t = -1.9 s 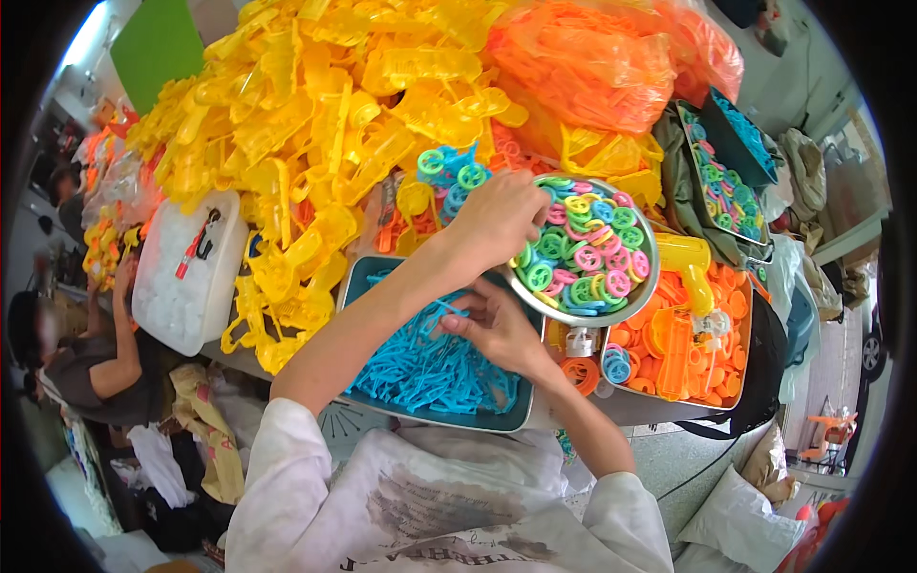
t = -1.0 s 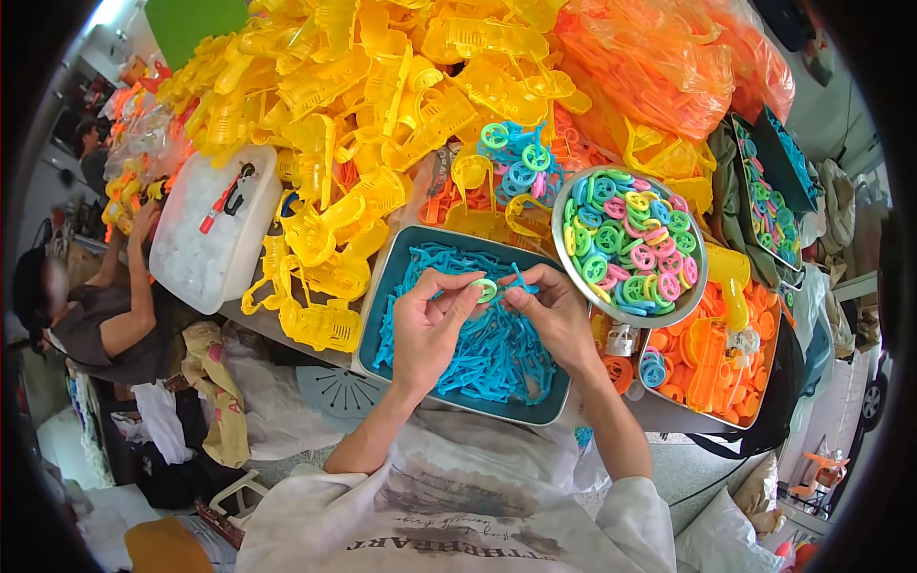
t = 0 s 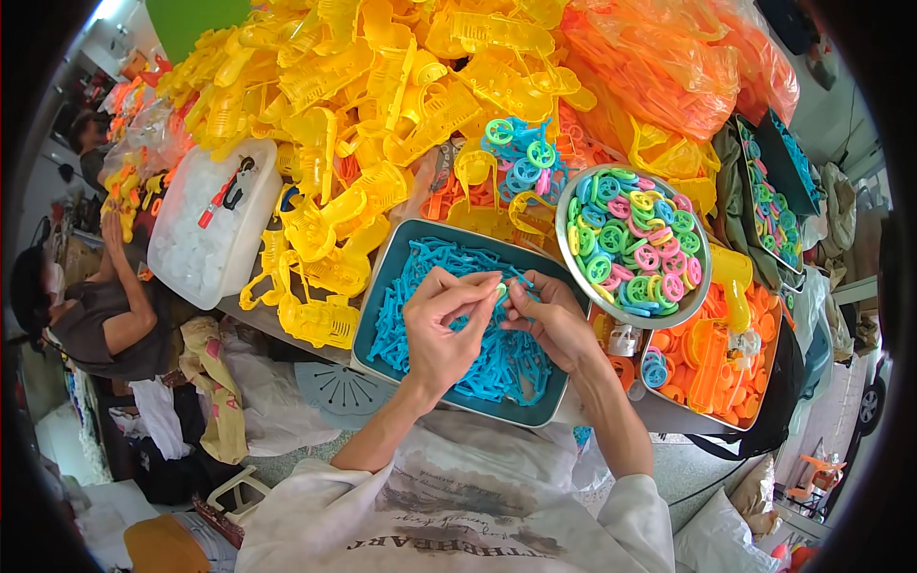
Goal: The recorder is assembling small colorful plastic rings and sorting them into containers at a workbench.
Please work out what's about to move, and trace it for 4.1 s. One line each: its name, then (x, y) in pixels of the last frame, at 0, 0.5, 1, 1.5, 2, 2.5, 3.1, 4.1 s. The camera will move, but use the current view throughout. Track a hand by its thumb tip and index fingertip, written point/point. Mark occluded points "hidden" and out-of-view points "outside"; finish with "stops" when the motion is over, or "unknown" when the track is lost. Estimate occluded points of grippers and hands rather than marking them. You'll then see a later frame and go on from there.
light green plastic wheel: (500, 291) (505, 290) (494, 285) (485, 287) (482, 291) (488, 295) (477, 291) hidden
left hand: (494, 298)/(497, 280) (498, 298)/(499, 291) (488, 282)/(488, 273) (477, 285)/(479, 272) (473, 285)/(478, 273) (480, 288)/(484, 281) (469, 283)/(473, 278) (632, 243)/(629, 227)

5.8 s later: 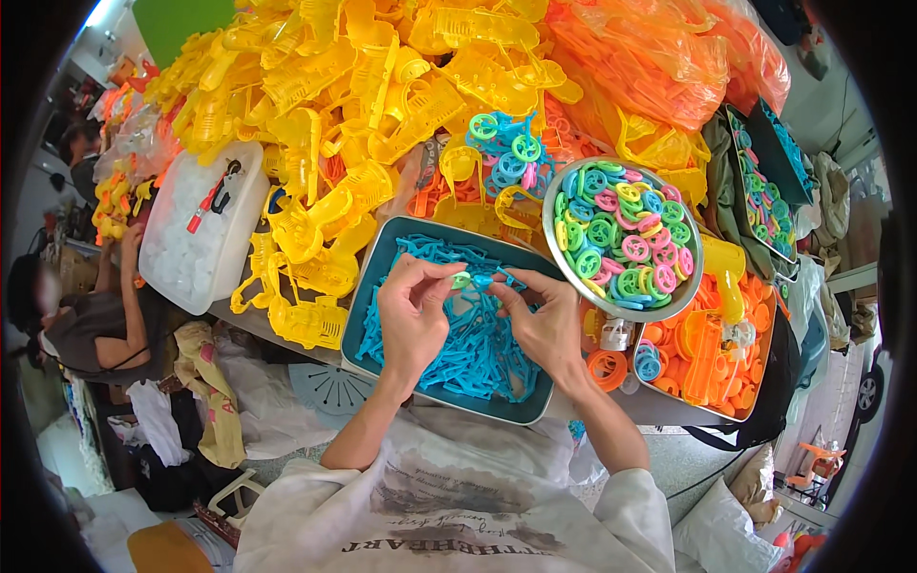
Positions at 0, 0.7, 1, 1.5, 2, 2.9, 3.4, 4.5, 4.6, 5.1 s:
blue plastic fork frame: (491, 279) (487, 285) (492, 284) (501, 280) (486, 286) (509, 130) (504, 118) stops
light green plastic wheel: hidden hidden (498, 312) (502, 307) (450, 283) (495, 131) (488, 107) stops
light green plastic wheel: (458, 279) (460, 286) (466, 289) (468, 288) hidden hidden (486, 124) stops
left hand: (448, 275)/(459, 269) (444, 282)/(461, 272) (452, 285)/(467, 274) (455, 287)/(465, 273) (455, 288)/(458, 269) (530, 137)/(533, 119) (594, 205)/(591, 194) (558, 376)/(593, 356) (564, 381)/(596, 361) (632, 371)/(643, 352)
right hand: (494, 289)/(493, 278) (487, 291)/(485, 283) (492, 284)/(486, 288) (497, 280)/(491, 276) (481, 300)/(480, 280) (471, 301)/(466, 290) (467, 303)/(461, 291) (465, 314)/(465, 303) (462, 312)/(462, 303) (456, 300)/(454, 294)

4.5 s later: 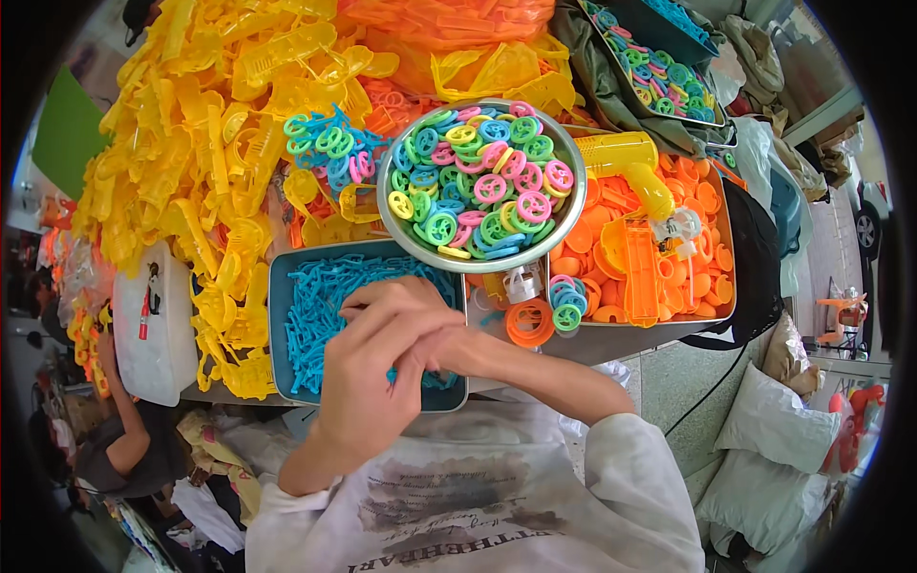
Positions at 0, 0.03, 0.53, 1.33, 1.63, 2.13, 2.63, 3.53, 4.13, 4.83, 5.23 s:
blue plastic fork piece: hidden hidden hidden hidden hidden hidden (361, 301) (349, 293) (354, 281) (346, 279) (348, 300)
left hand: (444, 356)/(469, 325) (457, 359)/(479, 328) (561, 313)/(563, 289) (329, 320)/(329, 304) (361, 335)/(351, 319) (357, 325)/(354, 311) (332, 307)/(333, 286) (329, 326)/(330, 310) outside (411, 379)/(408, 353) (379, 359)/(382, 342)
right hand: (357, 323)/(357, 312) (354, 322)/(355, 313) (350, 312)/(348, 307) (373, 290)/(358, 288) (385, 267)/(364, 267) (360, 289)/(345, 277) (371, 307)/(351, 289) (373, 301)/(359, 285) (373, 290)/(363, 274) (362, 290)/(355, 271) (361, 304)/(350, 297)

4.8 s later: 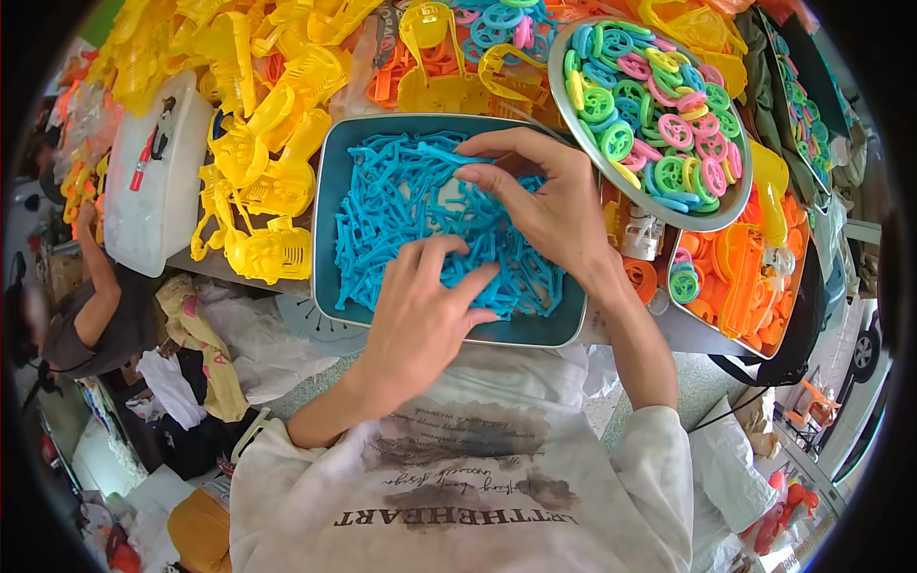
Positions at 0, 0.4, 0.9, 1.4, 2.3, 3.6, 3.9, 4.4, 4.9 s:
blue plastic fork piece: (450, 156) (473, 186) (476, 186) (466, 179) (444, 198) (463, 189) (463, 191) (451, 187) (485, 157)
left hand: (480, 302)/(490, 271) (449, 267)/(462, 249) (500, 251)/(501, 231) (500, 239)/(495, 231) (425, 194)/(418, 173) (441, 183)/(450, 177) (433, 191)/(446, 182) (423, 184)/(446, 166) (379, 172)/(385, 154)
right hand: (468, 177)/(466, 150) (500, 198)/(469, 181) (505, 194)/(479, 178) (491, 190)/(473, 173) (473, 223)/(461, 212) (495, 216)/(475, 208) (496, 216)/(475, 206) (463, 206)/(469, 180) (473, 173)/(470, 158)

